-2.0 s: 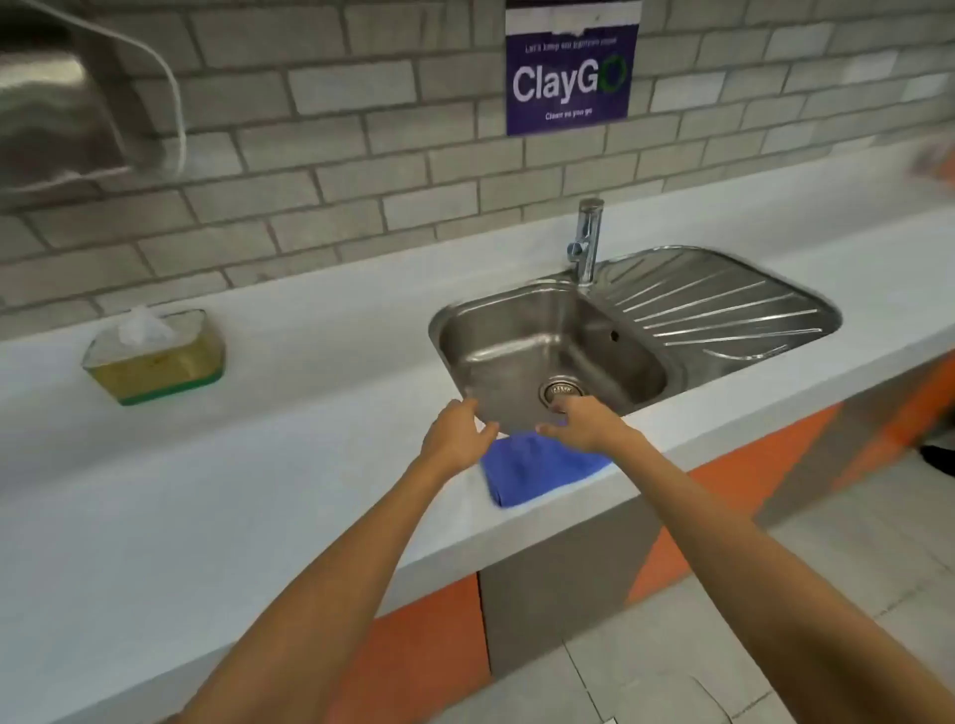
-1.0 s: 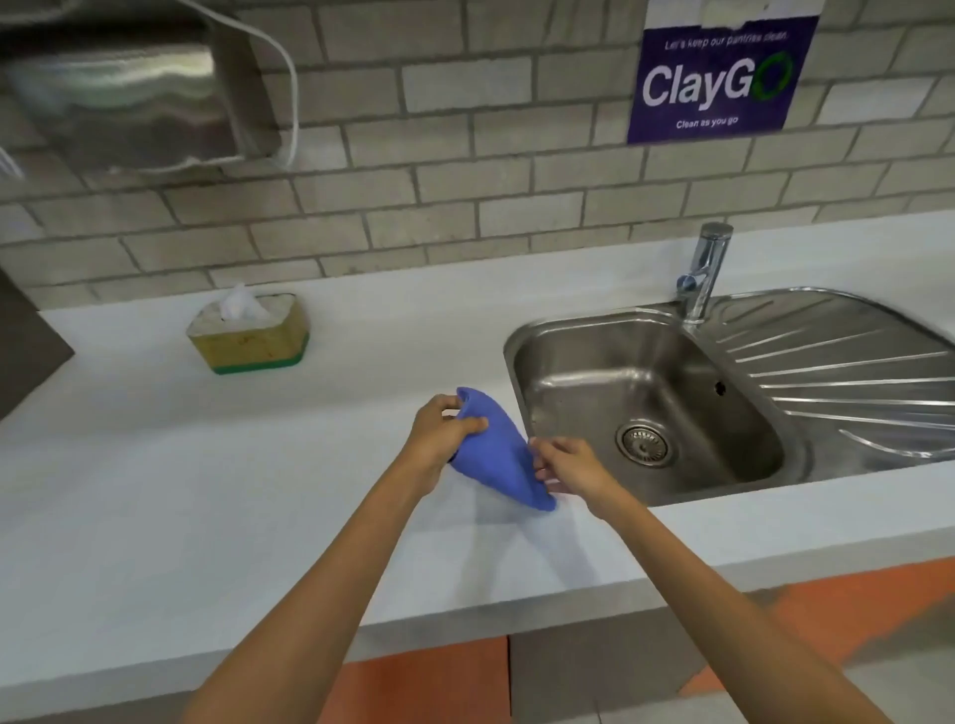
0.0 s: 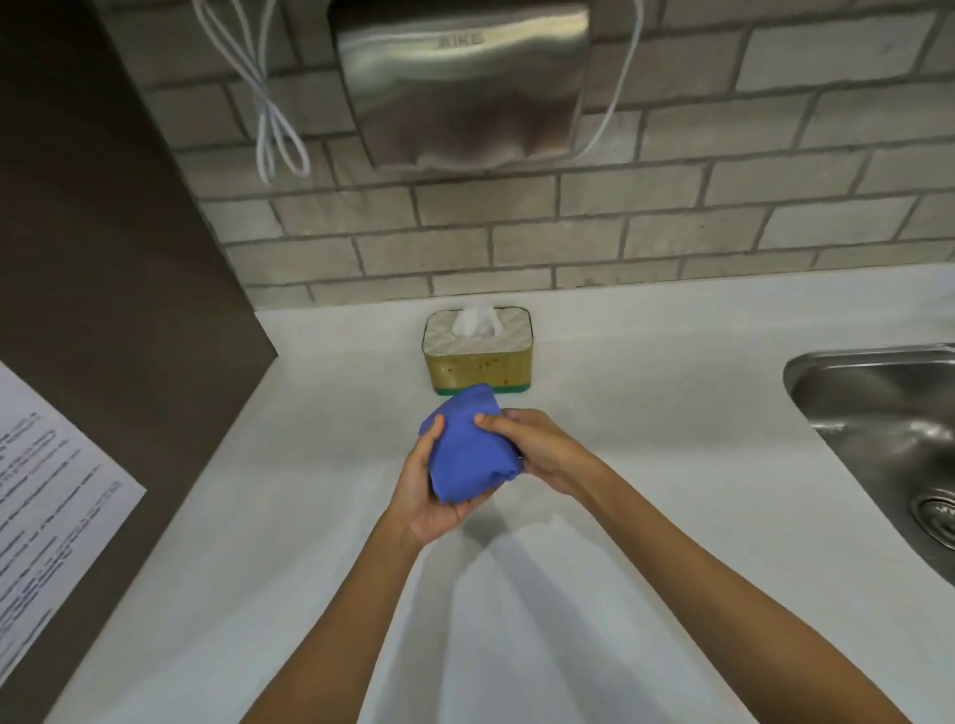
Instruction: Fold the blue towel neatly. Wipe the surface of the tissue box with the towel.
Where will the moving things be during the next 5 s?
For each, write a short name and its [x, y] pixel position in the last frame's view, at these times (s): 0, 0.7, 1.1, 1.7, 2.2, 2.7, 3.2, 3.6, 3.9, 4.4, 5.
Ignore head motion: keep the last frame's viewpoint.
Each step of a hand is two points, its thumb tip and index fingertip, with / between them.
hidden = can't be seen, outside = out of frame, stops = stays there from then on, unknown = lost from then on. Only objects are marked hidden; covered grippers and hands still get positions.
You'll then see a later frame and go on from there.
blue towel: [469, 448] [400, 360] [420, 355] [416, 439] [424, 426] [427, 404] [431, 383] [428, 396] [482, 393] [483, 410] [472, 409]
yellow-green tissue box: [479, 351] [479, 351] [482, 353] [500, 440] [508, 431] [506, 417] [507, 415] [508, 424] [509, 426] [516, 427] [511, 420]
left hand: [451, 419]/[486, 424] [397, 342]/[397, 348] [427, 344]/[425, 352] [424, 409]/[424, 431] [433, 400]/[430, 423] [438, 373]/[428, 400] [442, 378]/[436, 396] [436, 393]/[437, 396] [508, 408]/[482, 379] [509, 424]/[494, 384] [479, 430]/[467, 401]
right hand: [474, 416]/[469, 424] [529, 330]/[535, 340] [523, 348]/[521, 343] [557, 409]/[558, 410] [561, 391]/[574, 384] [558, 365]/[564, 381] [556, 387]/[561, 386] [545, 394]/[549, 396] [552, 392]/[551, 385] [557, 393]/[561, 379] [550, 399]/[563, 376]

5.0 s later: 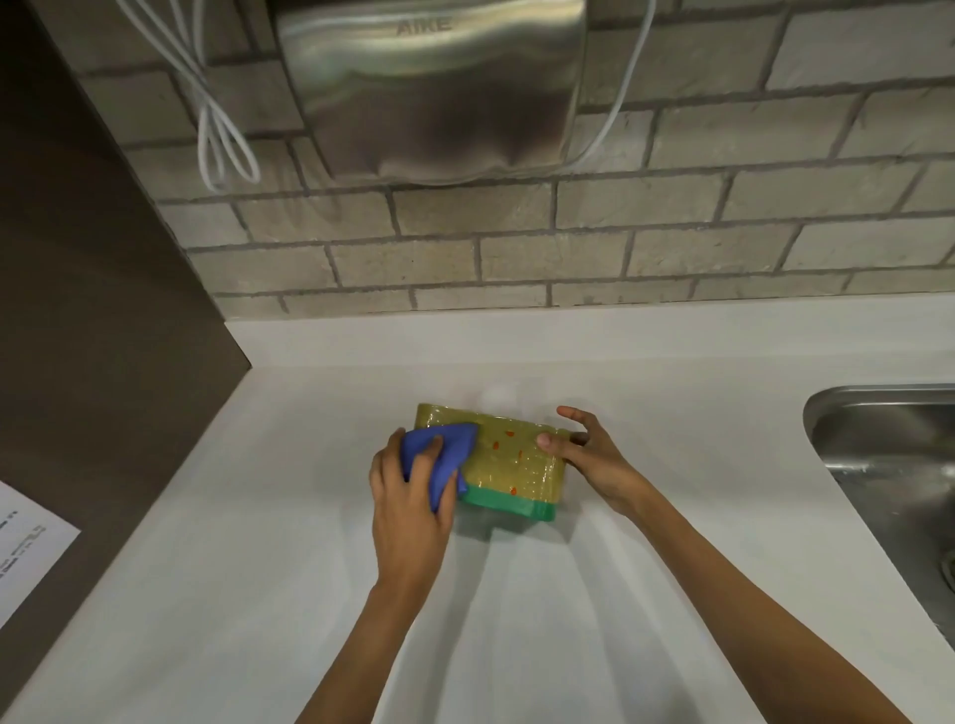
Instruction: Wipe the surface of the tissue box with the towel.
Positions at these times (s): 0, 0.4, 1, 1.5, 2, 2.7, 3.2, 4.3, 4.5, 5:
blue towel: [439, 458] [487, 447] [480, 458] [455, 477] [475, 461] [460, 449] [431, 490] [453, 555] [455, 536] [422, 500]
left hand: [448, 479]/[436, 445] [506, 455]/[493, 415] [518, 466]/[499, 426] [472, 489]/[470, 445] [490, 480]/[486, 433] [485, 449]/[462, 426] [467, 475]/[414, 462] [447, 515]/[440, 524] [474, 498]/[434, 506] [447, 474]/[430, 468]
right hand: [531, 443]/[551, 412] [535, 445]/[552, 412] [529, 427]/[547, 409] [540, 429]/[557, 407] [539, 428]/[558, 409] [521, 441]/[558, 404] [532, 448]/[546, 409] [544, 401]/[530, 407] [552, 410]/[537, 424] [576, 478]/[572, 463]

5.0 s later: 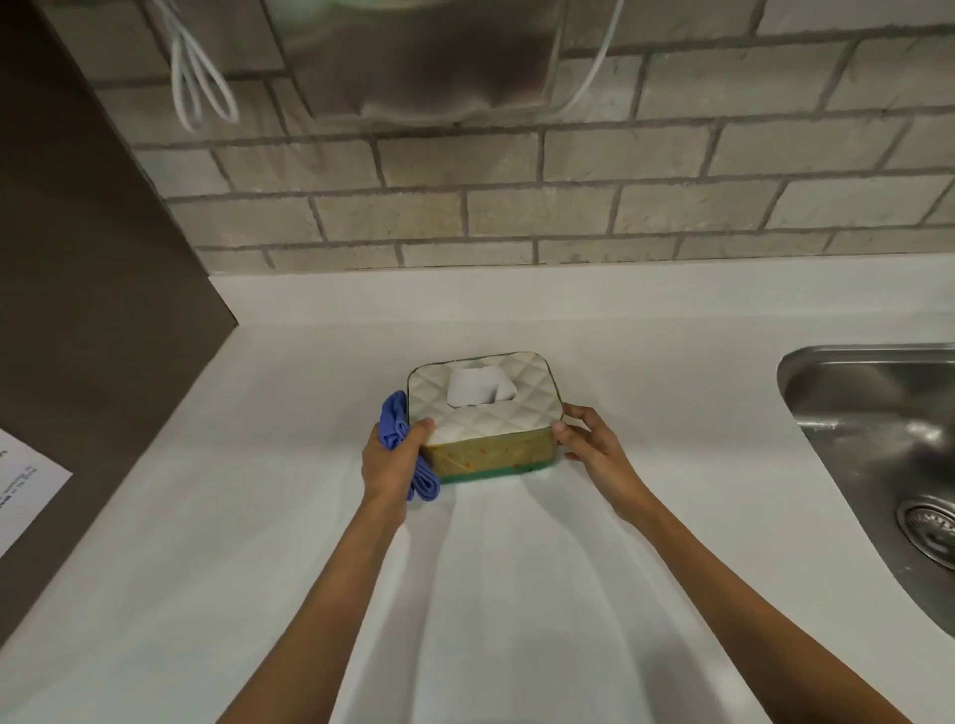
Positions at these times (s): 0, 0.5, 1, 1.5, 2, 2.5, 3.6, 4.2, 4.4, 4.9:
blue towel: [406, 445] [384, 430] [380, 409] [409, 387] [444, 416] [433, 407] [474, 427] [448, 408] [472, 396] [501, 423]
left hand: [430, 420]/[414, 415] [414, 390]/[399, 406] [414, 372]/[397, 391] [431, 391]/[407, 355] [463, 424]/[456, 391] [446, 411]/[439, 382] [498, 444]/[500, 405] [474, 409]/[467, 379] [499, 398]/[494, 362] [537, 440]/[536, 400]
right hand: [554, 424]/[552, 411] [547, 398]/[545, 388] [532, 376]/[532, 389] [527, 374]/[512, 385] [528, 375]/[513, 387] [530, 380]/[525, 390] [531, 378]/[522, 395] [531, 382]/[530, 395] [535, 382]/[534, 393] [538, 381]/[528, 398]

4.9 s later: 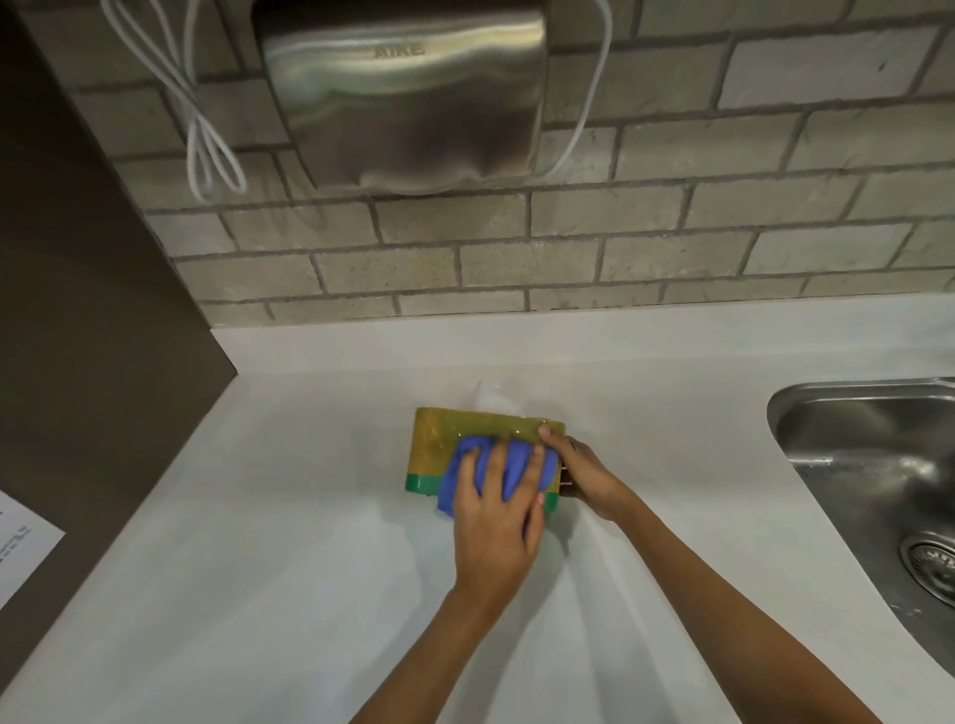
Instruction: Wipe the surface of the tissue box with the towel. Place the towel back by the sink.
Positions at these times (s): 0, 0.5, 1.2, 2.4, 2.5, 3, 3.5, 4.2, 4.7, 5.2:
blue towel: [498, 472] [427, 475] [471, 495] [410, 516] [400, 514] [424, 553] [487, 619] [880, 660] outside outside
yellow-green tissue box: [486, 458] [490, 455] [486, 468] [493, 474] [490, 480] [478, 496] stops
left hand: [534, 489]/[532, 447] [431, 490]/[427, 449] [498, 515]/[462, 478] [402, 511]/[406, 472] [379, 504]/[373, 468] [401, 534]/[406, 509] [459, 586]/[493, 625] [890, 698]/[882, 673] outside outside
right hand: [533, 427]/[524, 444] [536, 428]/[531, 442] [527, 448]/[539, 443] [536, 462]/[546, 440] [531, 485]/[548, 440] [514, 554]/[539, 450] [543, 652]/[566, 550] outside outside outside

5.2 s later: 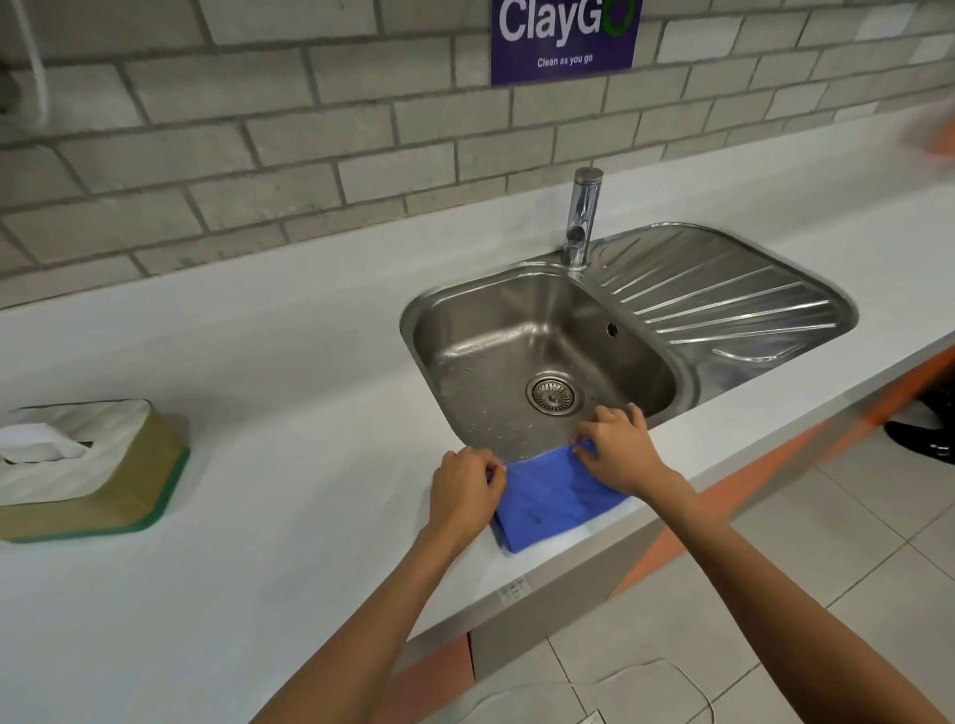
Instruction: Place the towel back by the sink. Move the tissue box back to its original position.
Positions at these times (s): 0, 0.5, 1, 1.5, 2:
yellow-green tissue box: [81, 469] [81, 469] [81, 469] [56, 463] [43, 394]
left hand: [500, 459]/[494, 470] [352, 436]/[351, 429] outside outside outside
right hand: [578, 443]/[574, 439] [424, 418]/[423, 401] [121, 459]/[157, 434] [94, 446]/[127, 438] [93, 374]/[111, 367]

